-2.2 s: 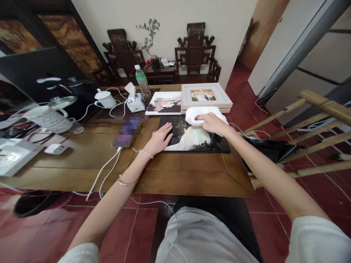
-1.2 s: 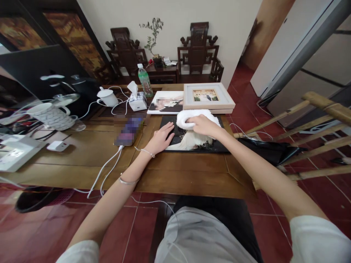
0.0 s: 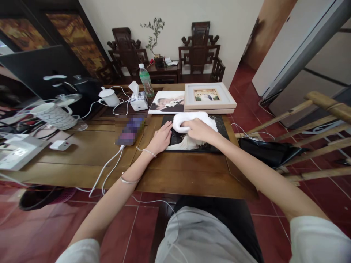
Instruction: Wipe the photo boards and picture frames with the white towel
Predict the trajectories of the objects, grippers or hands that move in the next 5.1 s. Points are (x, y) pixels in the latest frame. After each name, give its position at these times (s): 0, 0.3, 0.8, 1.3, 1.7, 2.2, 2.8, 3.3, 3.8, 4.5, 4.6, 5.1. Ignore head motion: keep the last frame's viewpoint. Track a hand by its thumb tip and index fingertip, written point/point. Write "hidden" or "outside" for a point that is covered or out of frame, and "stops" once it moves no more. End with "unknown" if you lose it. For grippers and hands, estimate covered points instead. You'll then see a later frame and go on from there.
white towel: (194, 121) (192, 116) (202, 150) (194, 121) (186, 133) (206, 133) (178, 115) (217, 118) (229, 153) (215, 116) (217, 119) (226, 153)
left hand: (171, 131)/(174, 124) (171, 132)/(174, 124) (171, 132)/(175, 125) (171, 129)/(174, 122) (165, 121)/(167, 114) (175, 132)/(176, 125) stops
right hand: (191, 131)/(179, 128) (189, 124)/(178, 121) (209, 168)/(187, 164) (190, 131)/(178, 126) (188, 148)/(173, 152) (215, 147)/(196, 146) (176, 119)/(168, 119) (224, 126)/(211, 122) (244, 173)/(222, 173) (221, 126)/(207, 124) (221, 130)/(207, 128) (235, 174)/(214, 172)

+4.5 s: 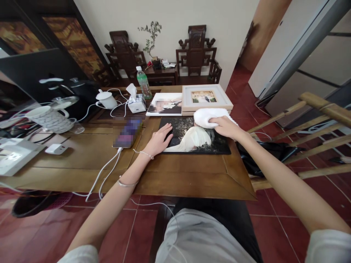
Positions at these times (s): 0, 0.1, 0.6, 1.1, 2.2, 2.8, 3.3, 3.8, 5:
white towel: (213, 118) (214, 120) (224, 154) (212, 121) (210, 129) (212, 136) (207, 142) (197, 117) (188, 120)
right hand: (218, 127)/(205, 126) (219, 131)/(204, 129) (233, 175)/(213, 174) (217, 132)/(203, 130) (215, 140)/(199, 139) (216, 153)/(199, 150) (209, 154)/(192, 153) (196, 125)/(185, 124) (182, 131)/(172, 126)

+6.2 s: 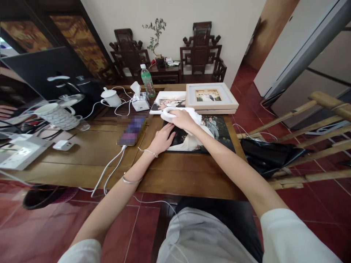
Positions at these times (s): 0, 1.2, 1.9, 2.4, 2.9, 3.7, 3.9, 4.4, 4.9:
white towel: (181, 115) (222, 136) (188, 131) (222, 138) (190, 117) (195, 132) (191, 126) (266, 111) (243, 143)
wedding photo board with white back and stand: (197, 133) (197, 133) (197, 133) (197, 133) (197, 133) (195, 134) (195, 131) (224, 84) (209, 125)
left hand: (174, 132)/(177, 125) (174, 132)/(176, 125) (164, 120)/(169, 115) (175, 132)/(176, 125) (175, 132)/(176, 125) (154, 116)/(158, 113) (137, 115)/(147, 110) (180, 129)/(182, 130) (170, 124)/(174, 126)
right hand: (171, 118)/(165, 115) (229, 153)/(212, 148) (185, 146)/(171, 147) (229, 155)/(211, 152) (186, 121)/(175, 118) (184, 153)/(179, 146) (183, 142)/(176, 141) (227, 110)/(248, 97) (260, 126)/(257, 121)

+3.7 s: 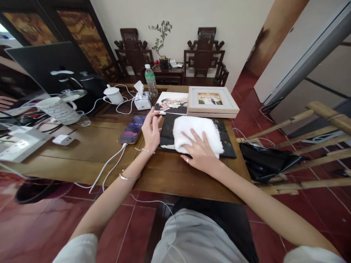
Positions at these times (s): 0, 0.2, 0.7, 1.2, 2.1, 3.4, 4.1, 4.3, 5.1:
white towel: (196, 134) (193, 128) (268, 118) (243, 147) (229, 143) (223, 142) (219, 125) (220, 124) (220, 129)
wedding photo board with white back and stand: (196, 136) (197, 133) (229, 90) (210, 128) (195, 138) (199, 137) stops
left hand: (157, 116)/(161, 113) (142, 114)/(151, 110) (182, 130)/(184, 132) (172, 125)/(176, 127) (176, 128)/(172, 128) (174, 135)/(170, 128) (175, 134)/(173, 126) stops
right hand: (184, 154)/(180, 147) (184, 143)/(177, 142) (230, 114)/(251, 104) (261, 132)/(257, 127) (232, 157)/(220, 160) (226, 158)/(208, 155) (220, 137)/(207, 132) (219, 136)/(208, 131) (220, 141)/(208, 137)

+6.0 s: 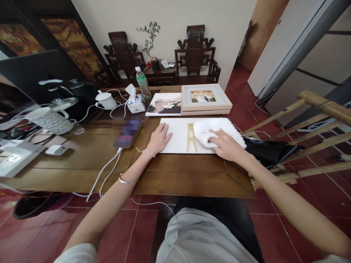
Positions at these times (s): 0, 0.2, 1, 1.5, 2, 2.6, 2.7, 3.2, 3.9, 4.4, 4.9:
white towel: (217, 132) (213, 123) (219, 144) (215, 130) (219, 141) (204, 121) (202, 123) (201, 145) (197, 144) (190, 127) (190, 139)
right hand: (217, 146)/(205, 141) (212, 137)/(202, 131) (224, 159)/(215, 164) (218, 144)/(205, 140) (221, 156)/(206, 153) (203, 132)/(189, 127) (200, 134)/(186, 130) (200, 159)/(185, 158) (195, 159)/(182, 157) (188, 138)/(175, 136) (185, 154)/(175, 152)

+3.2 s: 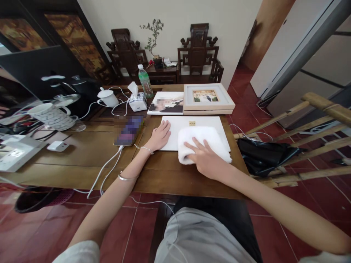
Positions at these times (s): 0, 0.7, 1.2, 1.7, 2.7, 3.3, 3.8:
white towel: (202, 145) (199, 144) (192, 126) (191, 139) (178, 142) (184, 121) (180, 117)
left hand: (170, 132)/(172, 124) (169, 131)/(171, 124) (168, 131)/(171, 124) (168, 131)/(171, 124) (151, 116)/(163, 116) (169, 132)/(174, 129) (170, 132)/(174, 128)
right hand: (201, 159)/(186, 158) (197, 159)/(183, 157) (189, 137)/(177, 135) (187, 153)/(176, 151) (171, 158)/(166, 159) (175, 123)/(171, 122) (171, 113)/(168, 114)

